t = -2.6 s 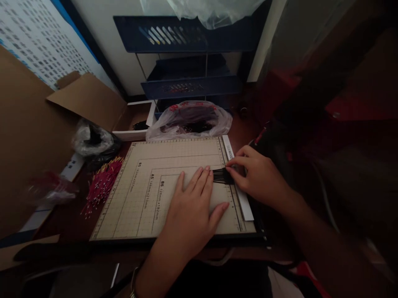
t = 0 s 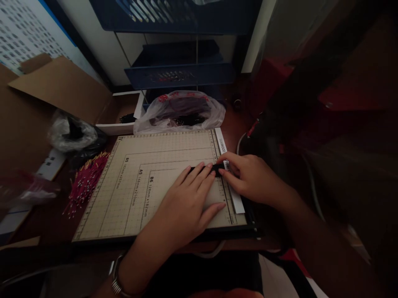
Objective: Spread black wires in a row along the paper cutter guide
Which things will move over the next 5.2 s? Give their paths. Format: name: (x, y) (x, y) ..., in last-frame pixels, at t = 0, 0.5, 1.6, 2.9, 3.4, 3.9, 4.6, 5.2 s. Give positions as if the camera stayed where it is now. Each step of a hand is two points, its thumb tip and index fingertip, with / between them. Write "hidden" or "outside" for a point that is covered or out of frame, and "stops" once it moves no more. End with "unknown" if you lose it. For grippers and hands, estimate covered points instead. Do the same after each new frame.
left hand: (224, 203)/(216, 172) (229, 209)/(219, 172) (244, 213)/(220, 168) (245, 191)/(220, 159) (246, 192)/(220, 162) (241, 190)/(219, 161) (205, 179)/(202, 150) (225, 201)/(215, 169)
right hand: (222, 170)/(217, 166) (224, 171)/(218, 164) (229, 159)/(220, 158) (231, 155)/(225, 158) unknown

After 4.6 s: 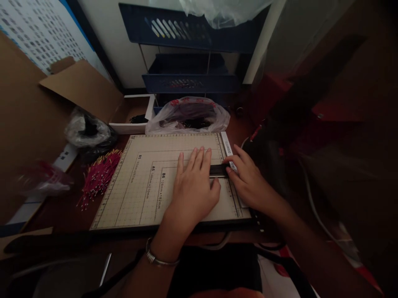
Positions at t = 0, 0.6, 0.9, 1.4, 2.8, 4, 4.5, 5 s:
bunch of black wires: (216, 171) (222, 170) (223, 170) (224, 170) (225, 170) (225, 171) (216, 170) (216, 170)
left hand: (213, 176)/(211, 150) (232, 196)/(222, 168) (234, 201)/(222, 170) (235, 200)/(223, 170) (238, 200)/(222, 169) (239, 199)/(227, 169) (214, 166)/(213, 158) (221, 169)/(218, 166)
right hand: (227, 166)/(222, 164) (227, 168)/(223, 164) (227, 172)/(225, 162) (239, 168)/(236, 153) (313, 142)/(294, 136) (256, 168)/(280, 143) (227, 155)/(223, 156) (231, 160)/(222, 157)

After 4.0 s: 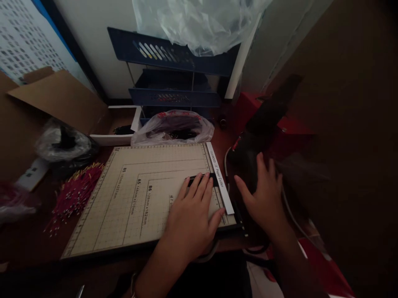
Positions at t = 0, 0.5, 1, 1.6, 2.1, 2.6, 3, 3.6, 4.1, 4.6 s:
bunch of black wires: (211, 180) (203, 179) stops
single black wire: hidden hidden hidden (202, 174) (203, 173) (195, 161) (193, 159) (196, 159) (195, 156) (197, 155)
left hand: (225, 206)/(213, 178) (201, 176)/(200, 168) (208, 178)/(205, 175) (202, 172)/(203, 173) (202, 170)/(203, 171) (199, 159)/(200, 161) (195, 157)/(197, 159) (196, 158)/(195, 160) (201, 156)/(201, 158) (201, 154)/(202, 157)
right hand: (239, 175)/(257, 152) (213, 164)/(209, 166) (217, 168)/(209, 167) (216, 163)/(213, 161) (206, 148)/(205, 140) (209, 148)/(207, 143) (205, 149)/(204, 144) (203, 159)/(202, 156) (207, 154)/(205, 155) (207, 153)/(206, 154)

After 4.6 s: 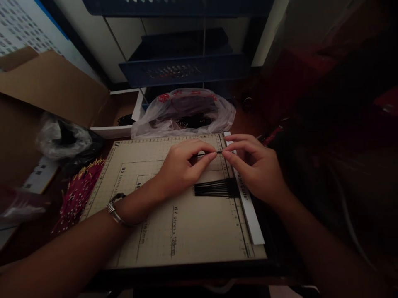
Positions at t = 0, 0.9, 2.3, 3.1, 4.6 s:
single black wire: (208, 154) (210, 153) (211, 157) (212, 164) (218, 151)
left hand: (215, 154)/(217, 157) (218, 156)/(220, 156) (218, 159)/(221, 160) (216, 168)/(222, 169) (219, 150)/(221, 166)
right hand: (224, 152)/(222, 153) (222, 157)/(220, 154) (221, 160)/(222, 161) (218, 165)/(222, 167) (231, 149)/(231, 153)

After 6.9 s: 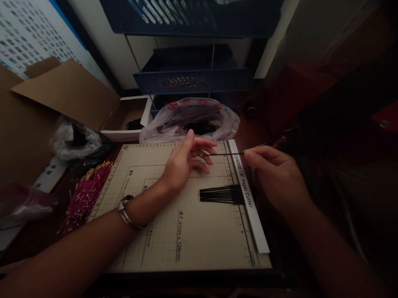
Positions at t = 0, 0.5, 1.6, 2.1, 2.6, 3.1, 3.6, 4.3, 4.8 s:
single black wire: (224, 154) (217, 164) (217, 166) (209, 157) stops
left hand: (198, 129)/(215, 152) (224, 165)/(223, 163) (225, 168)/(227, 167) (219, 160)/(215, 160) (216, 158)/(214, 157) stops
right hand: (241, 153)/(243, 154) (226, 164)/(227, 162) (232, 163)/(229, 163) (246, 147)/(241, 145) (232, 153)/(234, 143) (225, 153)/(226, 135) stops

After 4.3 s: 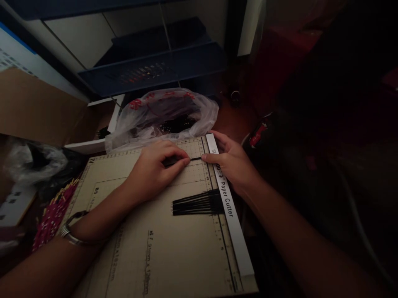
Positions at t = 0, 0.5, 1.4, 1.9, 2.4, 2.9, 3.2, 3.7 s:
single black wire: hidden hidden hidden (195, 192) (197, 188) (189, 173) (184, 161) (184, 162)
left hand: (189, 159)/(188, 161) (189, 158)/(188, 161) (188, 158)/(188, 160) (199, 188)/(201, 194) (197, 186)/(197, 192) (190, 172)/(188, 175) (182, 160)/(181, 164) (186, 166)/(185, 167)
right hand: (200, 155)/(205, 131) (199, 155)/(204, 131) (209, 151)/(213, 132) (209, 150)/(214, 134) (206, 150)/(210, 135) (205, 153)/(210, 133) (194, 161)/(197, 152) (193, 165)/(191, 163)

